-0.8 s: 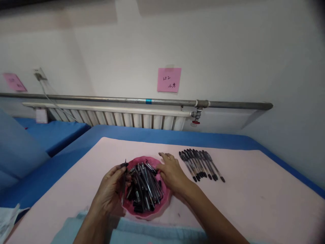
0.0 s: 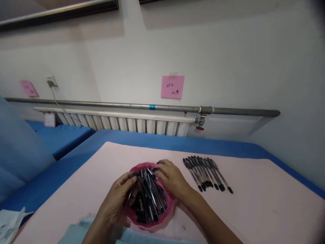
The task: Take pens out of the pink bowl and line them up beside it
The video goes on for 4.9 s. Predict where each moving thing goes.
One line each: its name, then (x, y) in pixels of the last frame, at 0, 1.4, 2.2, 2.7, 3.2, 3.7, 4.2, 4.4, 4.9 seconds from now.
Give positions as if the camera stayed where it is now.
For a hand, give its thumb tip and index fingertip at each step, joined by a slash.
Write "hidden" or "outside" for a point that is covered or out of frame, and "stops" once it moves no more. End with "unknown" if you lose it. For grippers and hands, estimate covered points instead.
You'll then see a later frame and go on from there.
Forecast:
clear pen with black ends: (130, 195) (135, 202) (132, 202) (127, 179) (128, 174) (128, 174) (130, 173) stops
left hand: (139, 177)/(138, 176) (145, 190)/(143, 189) (145, 188)/(143, 187) (125, 172)/(123, 169) (123, 170)/(120, 169) (122, 171)/(118, 170) (128, 171)/(125, 169) stops
right hand: (157, 172)/(152, 173) (148, 179)/(152, 184) (154, 174)/(154, 173) (149, 181)/(148, 176) (145, 180)/(145, 179) (145, 180)/(144, 179) (147, 178)/(145, 178) (147, 176)/(146, 180) (147, 182)/(145, 182)

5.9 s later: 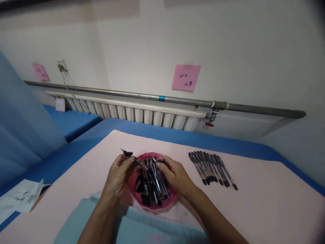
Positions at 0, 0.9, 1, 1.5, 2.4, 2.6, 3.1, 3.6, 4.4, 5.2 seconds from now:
clear pen with black ends: (135, 160) (133, 168) (133, 169) (133, 168) (140, 179) (145, 178) (148, 179) (149, 180) (148, 177) (144, 175)
left hand: (135, 157)/(131, 154) (133, 159)/(133, 155) (134, 159)/(134, 155) (135, 160)/(134, 156) (149, 166)/(152, 170) (155, 172)/(156, 179) (157, 174)/(159, 181) (157, 176)/(159, 183) (155, 171)/(155, 178) (151, 166)/(150, 171)
right hand: (160, 163)/(157, 166) (167, 173)/(161, 172) (162, 179)/(158, 177) (169, 180)/(164, 182) (166, 164)/(162, 163) (166, 162)/(164, 159) (167, 167)/(163, 165) (166, 171)/(162, 163) (160, 166)/(158, 163) (158, 166)/(153, 160)

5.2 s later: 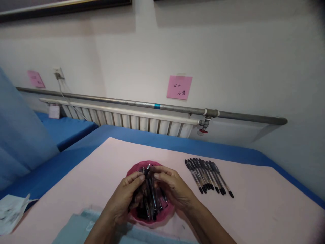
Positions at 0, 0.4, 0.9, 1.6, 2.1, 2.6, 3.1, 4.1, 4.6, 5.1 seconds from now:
clear pen with black ends: (139, 186) (138, 187) (143, 188) (146, 183) (143, 183) (142, 186) (140, 184) (133, 181) (133, 178) (139, 183)
clear and black pen cap: hidden hidden hidden hidden hidden hidden hidden hidden (156, 180) (161, 165)
left hand: (146, 175)/(146, 181) (147, 175)/(146, 180) (150, 177)/(147, 183) (149, 183)/(153, 176) (149, 180)/(151, 176) (149, 183)/(152, 179) (149, 182)/(151, 182) (141, 176)/(142, 179) (140, 175)/(141, 179) (148, 182)/(150, 183)
right hand: (153, 175)/(149, 169) (151, 179)/(147, 168) (152, 174)/(149, 170) (153, 172)/(156, 175) (153, 173)/(150, 169) (152, 172)/(154, 175) (152, 172)/(151, 174) (146, 206)/(145, 202) (156, 188)/(150, 180) (159, 166)/(162, 166)

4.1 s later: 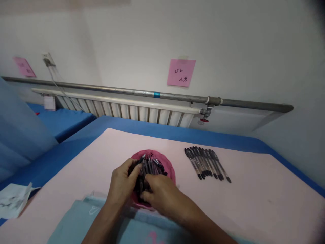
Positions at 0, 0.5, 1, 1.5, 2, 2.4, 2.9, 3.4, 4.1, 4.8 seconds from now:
clear pen with black ends: (133, 169) (133, 166) (139, 171) (141, 171) (146, 170) (172, 160) (190, 161) (192, 166) stops
clear and black pen cap: hidden (156, 168) (161, 153) (159, 156) (152, 161) (171, 144) (186, 153) stops
left hand: (141, 165)/(142, 167) (140, 163)/(141, 167) (148, 170)/(150, 171) (149, 170)/(151, 171) (149, 177)/(151, 160) (147, 170)/(148, 157) (139, 168)/(142, 165) (138, 170)/(142, 169) (143, 170)/(142, 171) (138, 163)/(139, 160)
right hand: (146, 192)/(146, 188) (156, 175)/(150, 168) (159, 154)/(162, 154) (157, 156)/(160, 156) (151, 166)/(153, 163) (170, 150)/(168, 148) (187, 156)/(182, 154) (153, 176)/(151, 175) (152, 176)/(152, 177) (157, 158)/(158, 164)

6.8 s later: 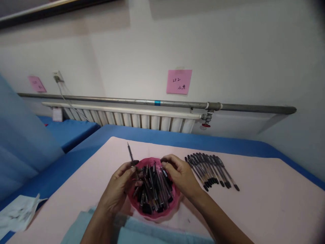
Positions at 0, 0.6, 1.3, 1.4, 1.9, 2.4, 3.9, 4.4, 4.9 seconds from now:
right hand: (165, 161)/(161, 163) (155, 187)/(150, 186) (151, 187)/(150, 187) (151, 187)/(150, 188) (168, 164)/(163, 165) (173, 176)/(170, 178) (153, 178)/(151, 173) (152, 180)/(148, 174) (151, 178)/(151, 177)

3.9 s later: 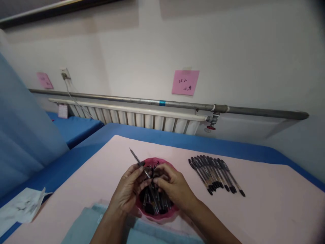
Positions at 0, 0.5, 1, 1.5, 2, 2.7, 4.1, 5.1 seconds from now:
clear pen barrel: (142, 166) (142, 166) (142, 165) (141, 166) (141, 166) (142, 167) (167, 164) (166, 165)
thin pen refill: (141, 163) (140, 163) (140, 163) (139, 164) (139, 165) (140, 165) (168, 161) (169, 163)
left hand: (145, 168)/(143, 165) (146, 167)/(143, 165) (147, 167)/(145, 165) (148, 168)/(145, 168) (147, 168)/(144, 168) (149, 168)/(146, 169) (138, 184)/(143, 182) (153, 183)/(153, 180)
right hand: (157, 179)/(155, 173) (156, 181)/(152, 175) (155, 179)/(155, 178) (154, 181)/(153, 175) (156, 180)/(151, 179) (156, 180)/(150, 176) (165, 167)/(166, 164) (164, 166)/(164, 165)

